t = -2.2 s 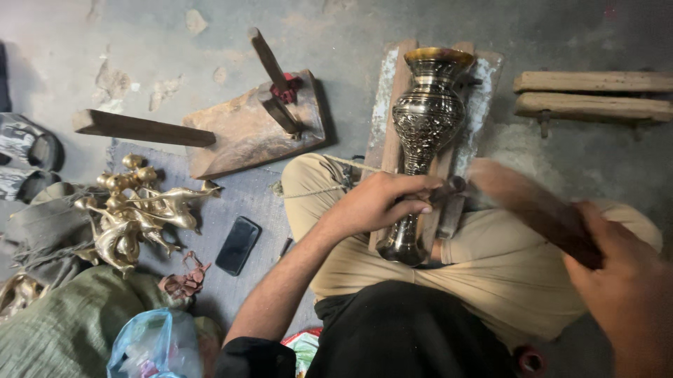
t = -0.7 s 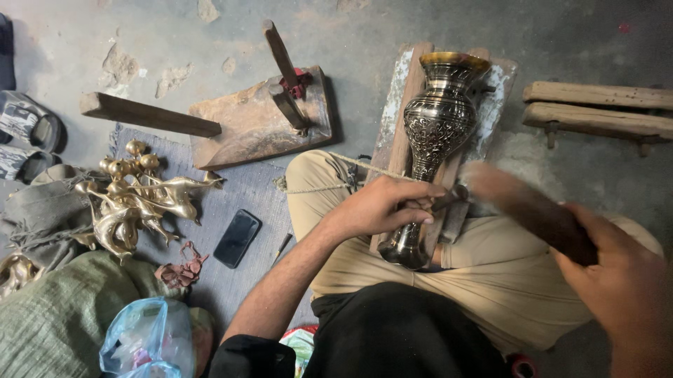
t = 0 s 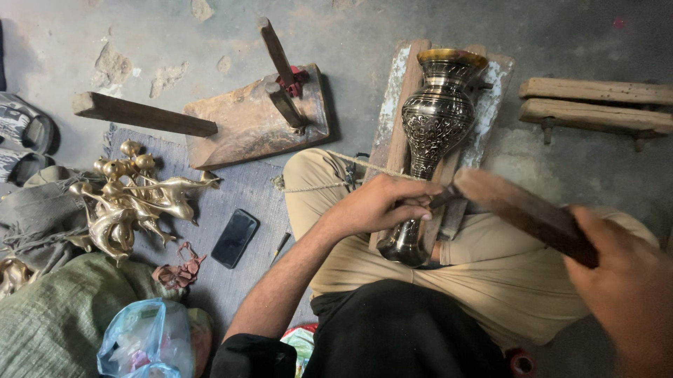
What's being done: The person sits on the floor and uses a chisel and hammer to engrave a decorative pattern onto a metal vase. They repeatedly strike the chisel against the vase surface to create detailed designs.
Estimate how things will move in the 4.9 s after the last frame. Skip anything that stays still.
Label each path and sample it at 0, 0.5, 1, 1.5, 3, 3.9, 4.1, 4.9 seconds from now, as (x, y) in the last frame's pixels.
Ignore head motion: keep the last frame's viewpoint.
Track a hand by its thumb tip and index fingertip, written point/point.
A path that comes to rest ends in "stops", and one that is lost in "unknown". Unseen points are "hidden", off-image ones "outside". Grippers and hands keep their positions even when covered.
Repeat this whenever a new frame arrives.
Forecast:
wooden mallet stick: (528, 214) (540, 231) (536, 239) (584, 253) (608, 244) (550, 246) (600, 251) (610, 176)
metal engraving chisel: (444, 196) (448, 216) (455, 216) (461, 220) (449, 220) (447, 222) (445, 221) (443, 199)
left hand: (430, 218)/(443, 188) (430, 233)/(450, 210) (431, 233)/(456, 210) (435, 235)/(460, 213) (429, 235)/(447, 213) (429, 235)/(450, 216) (428, 235)/(450, 214) (429, 223)/(440, 193)
right hand: (559, 247)/(579, 216) (562, 266)/(589, 240) (554, 267)/(585, 248) (569, 282)/(600, 256) (575, 283)/(607, 242) (579, 279)/(600, 234) (585, 276)/(610, 243) (547, 223)/(569, 207)

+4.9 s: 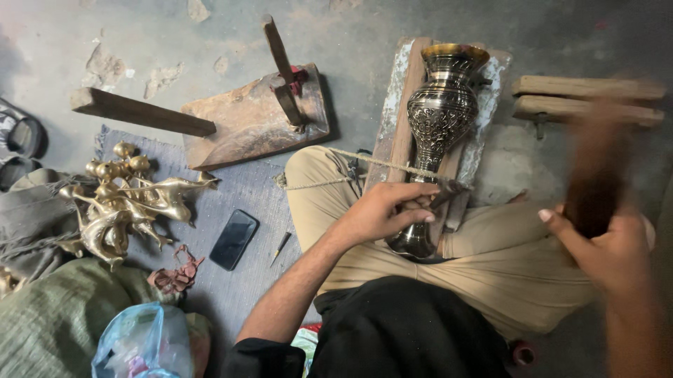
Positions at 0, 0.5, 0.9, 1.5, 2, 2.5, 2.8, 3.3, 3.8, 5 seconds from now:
wooden mallet stick: (599, 168) (509, 199) (509, 200) (508, 193) (496, 184) (511, 179) (486, 188) (487, 189) (479, 180) (484, 182)
metal engraving chisel: (442, 194) (433, 198) (432, 197) (431, 193) (420, 197) (419, 196) (419, 196) (418, 198) (409, 198) (408, 199)
left hand: (429, 218)/(439, 188) (420, 217)/(429, 190) (418, 218)/(428, 191) (417, 216)/(425, 190) (413, 219)/(413, 192) (411, 221)/(413, 193) (411, 220)/(412, 193) (412, 219)/(415, 190) (408, 214)/(406, 193) (402, 217)/(401, 193)
right hand: (541, 216)/(562, 200) (548, 228)/(558, 188) (546, 232)/(552, 187) (550, 225)/(558, 186) (530, 207)/(537, 177) (522, 209)/(521, 169) (528, 211)/(523, 172) (534, 212)/(532, 181) (539, 196)/(525, 167) (522, 211)/(515, 172)

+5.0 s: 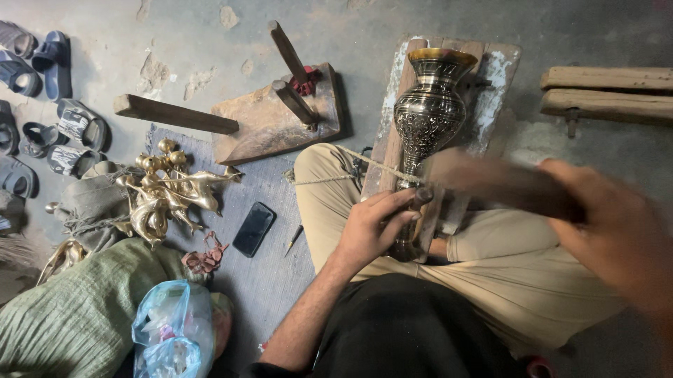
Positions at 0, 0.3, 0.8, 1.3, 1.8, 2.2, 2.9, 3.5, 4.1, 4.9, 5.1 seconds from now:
wooden mallet stick: (507, 184) (496, 182) (501, 187) (520, 177) (503, 183) (497, 184) (413, 238) (469, 150) (475, 168) (481, 165) (488, 119)
metal engraving chisel: (420, 198) (417, 197) (415, 200) (422, 196) (420, 195) (413, 194) (370, 178) (404, 197) (412, 205) (416, 202) (413, 195)
left hand: (413, 217)/(413, 193) (413, 212)/(411, 189) (416, 212)/(413, 187) (416, 215)/(415, 191) (418, 212)/(416, 188) (408, 207)/(407, 185) (394, 192)/(380, 176) (420, 211)/(413, 193) (426, 216)/(419, 198) stops
right hand: (549, 217)/(542, 174) (559, 210)/(548, 165) (560, 203)/(566, 165) (555, 210)/(547, 166) (547, 207)/(548, 163) (554, 220)/(549, 184) (445, 255)/(441, 214) (543, 175)/(502, 114) (566, 172)/(517, 117) (566, 171)/(520, 121) (541, 163)/(522, 115)

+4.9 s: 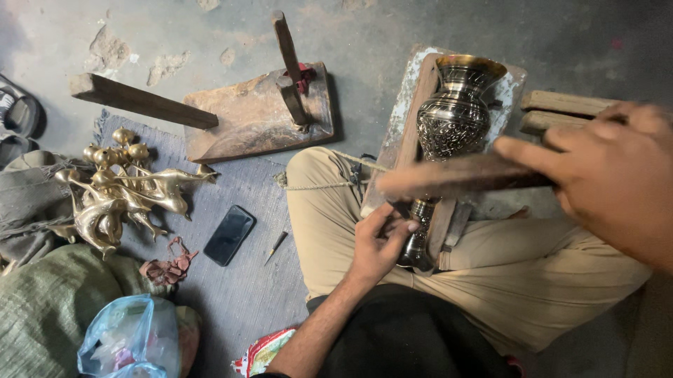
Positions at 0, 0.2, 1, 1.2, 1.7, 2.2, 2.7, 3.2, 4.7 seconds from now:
wooden mallet stick: (468, 176) (478, 134) (579, 251) (527, 239) (510, 243) (531, 255) (536, 287) (367, 294) (628, 202)
metal engraving chisel: (401, 209) (397, 202) (461, 215) (461, 213) (459, 217) (462, 219) (458, 240) (371, 180) (455, 192)
left hand: (410, 223)/(405, 204) (409, 221)/(403, 205) (432, 233)/(456, 207) (429, 231)/(455, 206) (431, 234)/(451, 210) (430, 234)/(452, 212) (428, 248)/(457, 229) (379, 208)/(379, 183) (440, 215)/(453, 185)
right hand: (544, 187)/(506, 138) (525, 179)/(509, 133) (513, 270)/(533, 263) (511, 271)/(535, 248) (508, 273)/(534, 250) (510, 278)/(535, 261) (512, 291)/(533, 280) (418, 293)/(404, 265) (535, 250)/(566, 243)

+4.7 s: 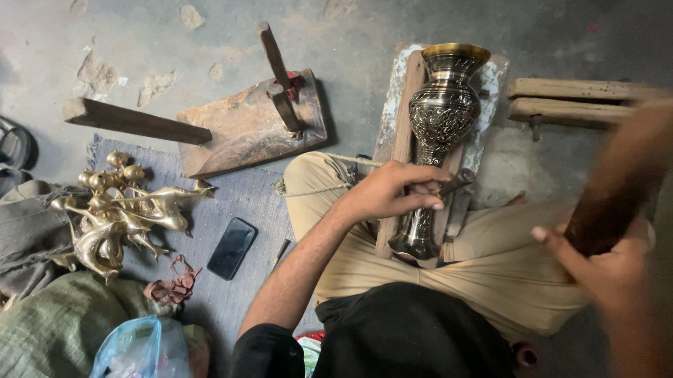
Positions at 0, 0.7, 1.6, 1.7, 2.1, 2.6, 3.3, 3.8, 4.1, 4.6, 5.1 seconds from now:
wooden mallet stick: (620, 178) (550, 203) (534, 198) (523, 200) (523, 194) (533, 201) (524, 201) (490, 177) (486, 174) (484, 171) (475, 178)
metal engraving chisel: (452, 184) (452, 190) (445, 187) (442, 192) (437, 193) (438, 196) (434, 192) (417, 189) (411, 191) (405, 190) (402, 191)
left hand: (439, 208)/(449, 178) (436, 214)/(449, 186) (430, 211)/(442, 183) (428, 217)/(439, 189) (423, 215)/(433, 188) (422, 219)/(434, 194) (424, 216)/(433, 190) (418, 211)/(413, 183) (412, 212)/(408, 187) (406, 213)/(402, 188) (407, 214)/(402, 185)
right hand: (536, 235)/(565, 225) (565, 235)/(581, 198) (580, 239)/(582, 196) (576, 237)/(576, 196) (548, 230)/(558, 190) (548, 237)/(563, 192) (559, 237)/(565, 195) (540, 211)/(534, 166) (535, 194)/(528, 155) (519, 204)/(513, 166) (521, 204)/(514, 166)

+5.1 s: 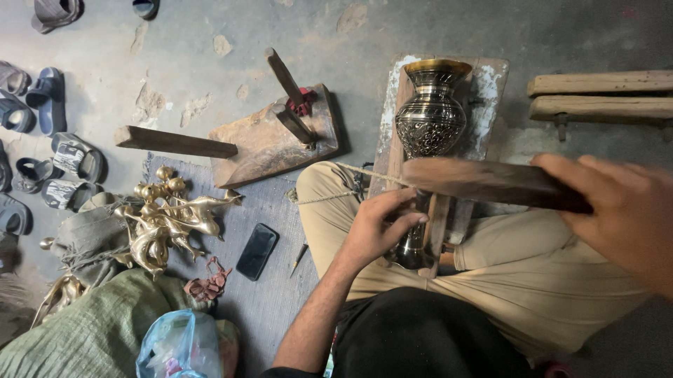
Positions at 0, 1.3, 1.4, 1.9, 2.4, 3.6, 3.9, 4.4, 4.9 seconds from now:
wooden mallet stick: (497, 183) (492, 190) (509, 179) (486, 194) (503, 182) (535, 181) (510, 190) (520, 191) (553, 180)
metal engraving chisel: (416, 197) (409, 209) (411, 204) (404, 211) (417, 196) (433, 204) stops
left hand: (422, 220)/(417, 191) (416, 217)/(412, 203) (416, 216)/(410, 200) (417, 215)/(414, 197) (422, 214)/(415, 191) (429, 230)/(434, 199) stops
right hand: (551, 209)/(541, 169) (561, 207)/(544, 163) (562, 211)/(539, 168) (551, 210)/(533, 164) (565, 198)/(545, 162) (555, 216)/(550, 168) (563, 220)/(549, 170) (570, 216)/(556, 174) (575, 210)/(575, 170)

